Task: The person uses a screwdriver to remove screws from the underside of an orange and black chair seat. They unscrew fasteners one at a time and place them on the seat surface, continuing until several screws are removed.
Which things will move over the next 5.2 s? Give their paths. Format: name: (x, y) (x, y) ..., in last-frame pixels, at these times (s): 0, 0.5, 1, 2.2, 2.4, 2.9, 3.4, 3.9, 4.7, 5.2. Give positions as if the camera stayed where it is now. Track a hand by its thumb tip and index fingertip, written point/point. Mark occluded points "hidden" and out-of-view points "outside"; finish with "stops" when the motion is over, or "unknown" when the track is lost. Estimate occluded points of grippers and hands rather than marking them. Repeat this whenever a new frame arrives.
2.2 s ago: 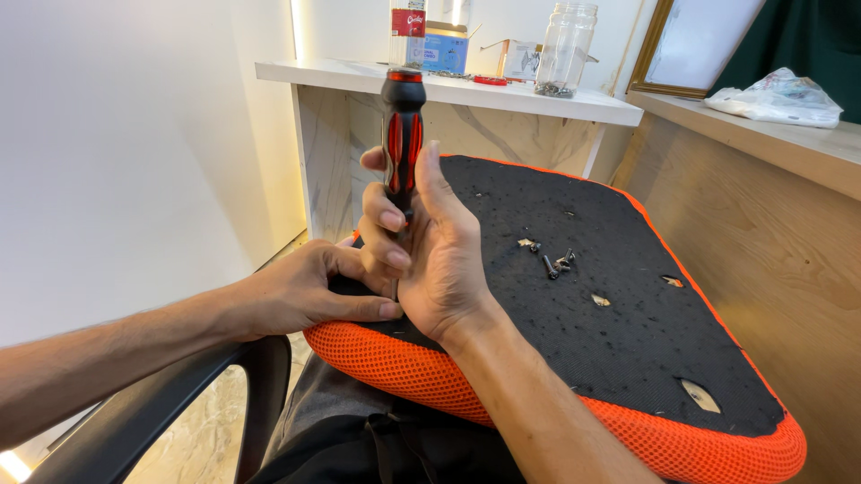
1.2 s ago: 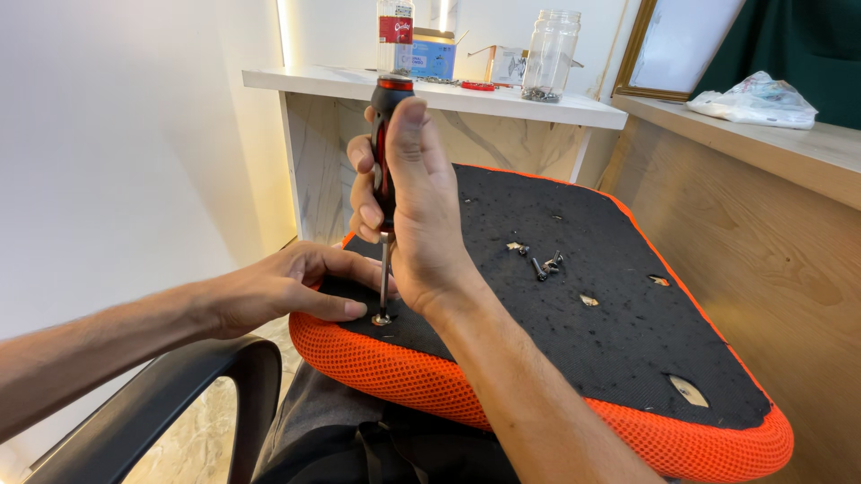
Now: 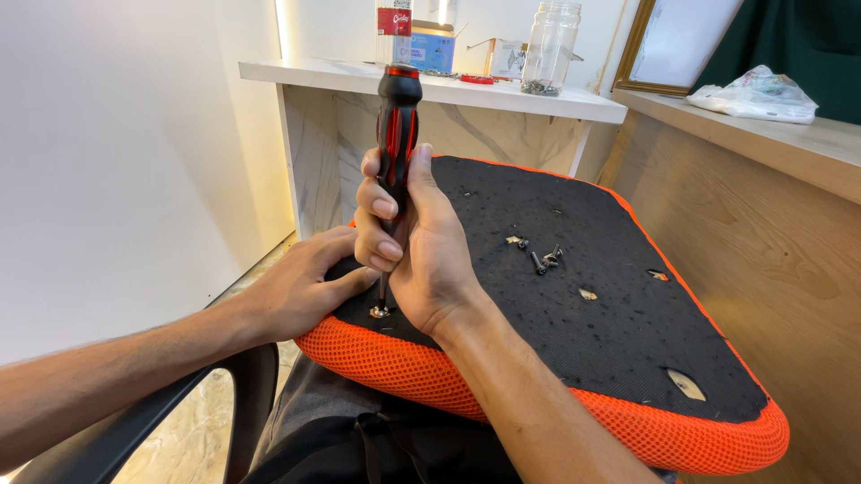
red and black screwdriver: (393, 172) (402, 177) (388, 171) (407, 176) (419, 177) (422, 180) (415, 178) (421, 177) (405, 174) (416, 176)
right hand: (432, 134)/(365, 164) (451, 142)/(373, 157) (427, 143)/(383, 182) (458, 145)/(394, 171) (465, 131)/(394, 165) (467, 140)/(400, 157) (464, 145)/(410, 171) (466, 145)/(401, 164) (446, 146)/(384, 162) (457, 143)/(395, 170)

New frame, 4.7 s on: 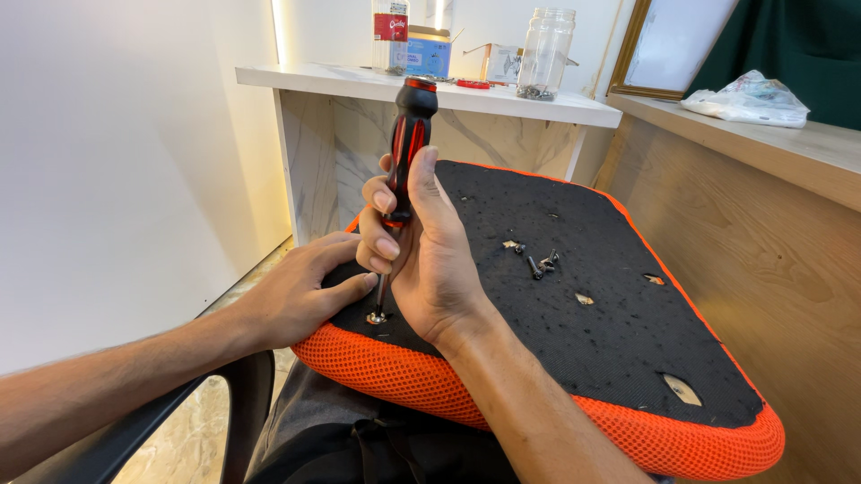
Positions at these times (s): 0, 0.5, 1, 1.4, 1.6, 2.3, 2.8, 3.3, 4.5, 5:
red and black screwdriver: (402, 180) (413, 183) (468, 214) (402, 183) (412, 184) (431, 193) (439, 199) (445, 201) (435, 197) (435, 191)
right hand: (442, 152)/(381, 169) (454, 150)/(392, 176) (536, 172)/(460, 208) (435, 156)/(393, 180) (455, 158)/(396, 171) (481, 159)/(425, 186) (491, 169)/(432, 178) (505, 165)/(436, 171) (489, 157)/(425, 176) (485, 154)/(415, 167)

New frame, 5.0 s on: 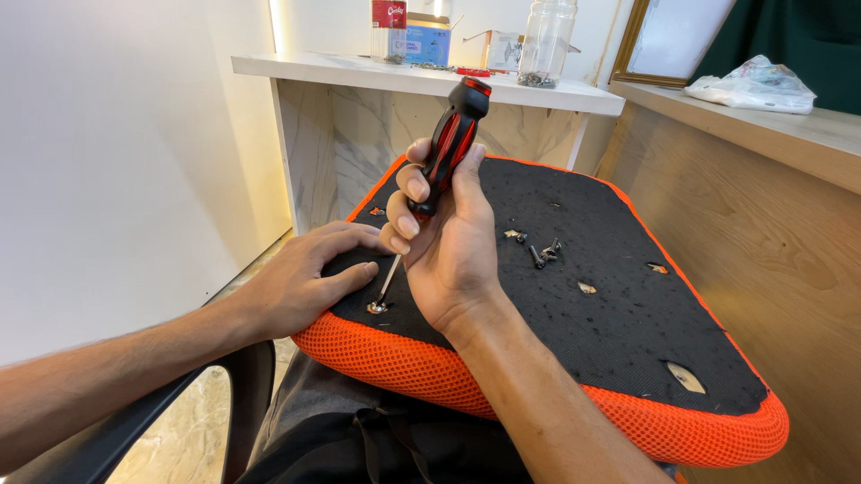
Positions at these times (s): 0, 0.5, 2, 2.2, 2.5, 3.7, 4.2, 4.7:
red and black screwdriver: (436, 176) (440, 180) (444, 182) (441, 182) (445, 184) (371, 167) (291, 189) (358, 173)
left hand: (372, 270)/(384, 251) (372, 272)/(381, 248) (370, 271)/(387, 252) (368, 272)/(387, 254) (369, 271)/(386, 254) (367, 273)/(379, 253) (367, 273)/(358, 276) (364, 274)/(382, 255)
right hand: (487, 137)/(415, 151) (495, 143)/(424, 155) (493, 134)/(427, 155) (495, 149)/(436, 165) (505, 143)/(432, 151) (393, 29)/(343, 95) (222, 44)/(272, 171) (348, 34)/(326, 92)

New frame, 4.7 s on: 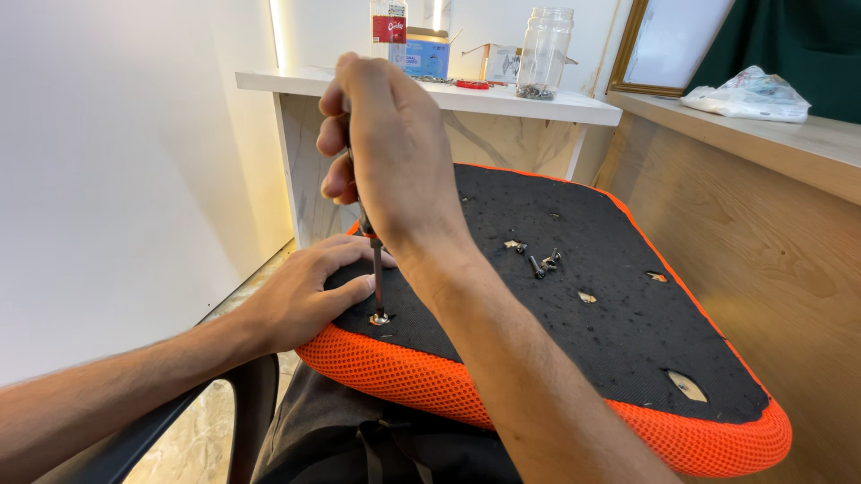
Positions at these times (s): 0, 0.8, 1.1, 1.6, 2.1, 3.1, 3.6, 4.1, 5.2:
red and black screwdriver: (363, 188) (356, 195) (349, 195) (334, 206) (377, 193) (341, 199) (392, 182) (380, 174) (353, 189)
left hand: (368, 285)/(385, 266) (370, 291)/(389, 261) (374, 289)/(387, 265) (376, 283)/(364, 289) (373, 285)/(385, 264) (374, 287)/(366, 282) (379, 283)/(386, 261) (378, 278)/(380, 268) (378, 320)/(377, 323)
right hand: (355, 60)/(333, 112) (335, 66)/(334, 133) (334, 70)/(333, 134) (289, 87)/(302, 164) (395, 43)/(347, 105) (308, 72)/(317, 154) (416, 138)/(363, 153) (406, 154)/(350, 169) (314, 54)/(351, 141)

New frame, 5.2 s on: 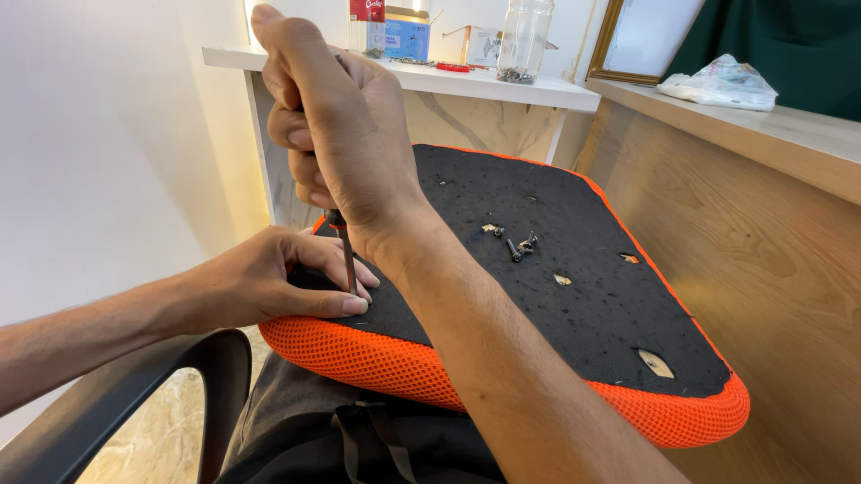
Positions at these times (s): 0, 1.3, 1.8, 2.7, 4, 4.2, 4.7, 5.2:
red and black screwdriver: (323, 168) (359, 170) (347, 176) (343, 177) (349, 169) (345, 171) (265, 122) (343, 175)
left hand: (355, 308)/(354, 310) (355, 312)/(364, 306) (357, 312)/(353, 318) (354, 314)/(353, 318) (311, 297)/(353, 302) (314, 294)/(353, 300) (324, 291)/(344, 275) (359, 273)/(377, 287)
right hand: (275, 17)/(319, 117) (345, 36)/(356, 100) (328, 28)/(332, 115) (310, 41)/(339, 114) (359, 31)/(347, 125) (339, 36)/(343, 128) (189, 44)/(229, 169) (325, 32)/(314, 91)

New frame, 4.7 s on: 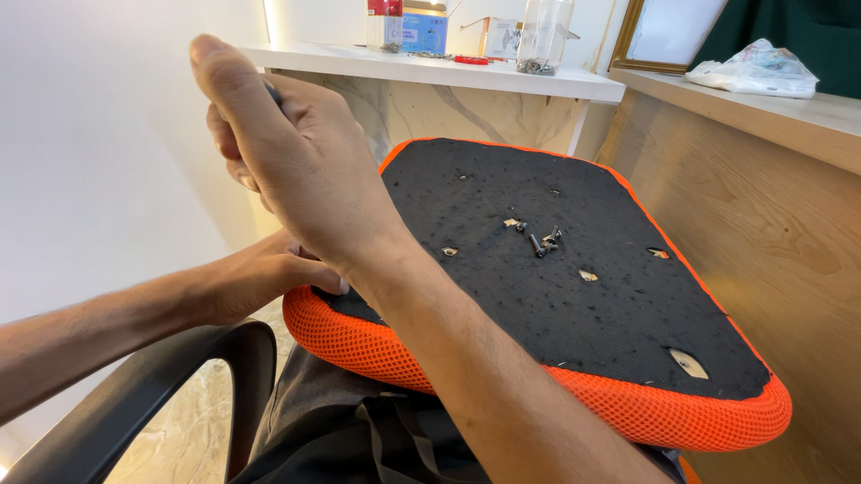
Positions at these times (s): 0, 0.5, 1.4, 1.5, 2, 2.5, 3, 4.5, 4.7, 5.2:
red and black screwdriver: (280, 114) (357, 168) (357, 177) (359, 178) (372, 162) (359, 160) (331, 167) (368, 162) (363, 170) (355, 168)
left hand: (339, 286)/(359, 270) (373, 268)/(391, 282) (368, 259)/(381, 289) (368, 261)/(378, 292) (374, 268)/(384, 292) (372, 268)/(381, 284) (363, 264)/(383, 282) (368, 248)/(375, 264) (369, 244)/(368, 262) (366, 256)/(374, 267)
right hand: (204, 36)/(244, 162) (339, 22)/(328, 83) (351, 32)/(350, 105) (352, 35)/(350, 104) (373, 25)/(351, 102) (362, 15)/(326, 100) (313, 29)/(330, 134) (360, 16)/(331, 107) (344, 21)/(335, 83) (366, 18)/(334, 96)

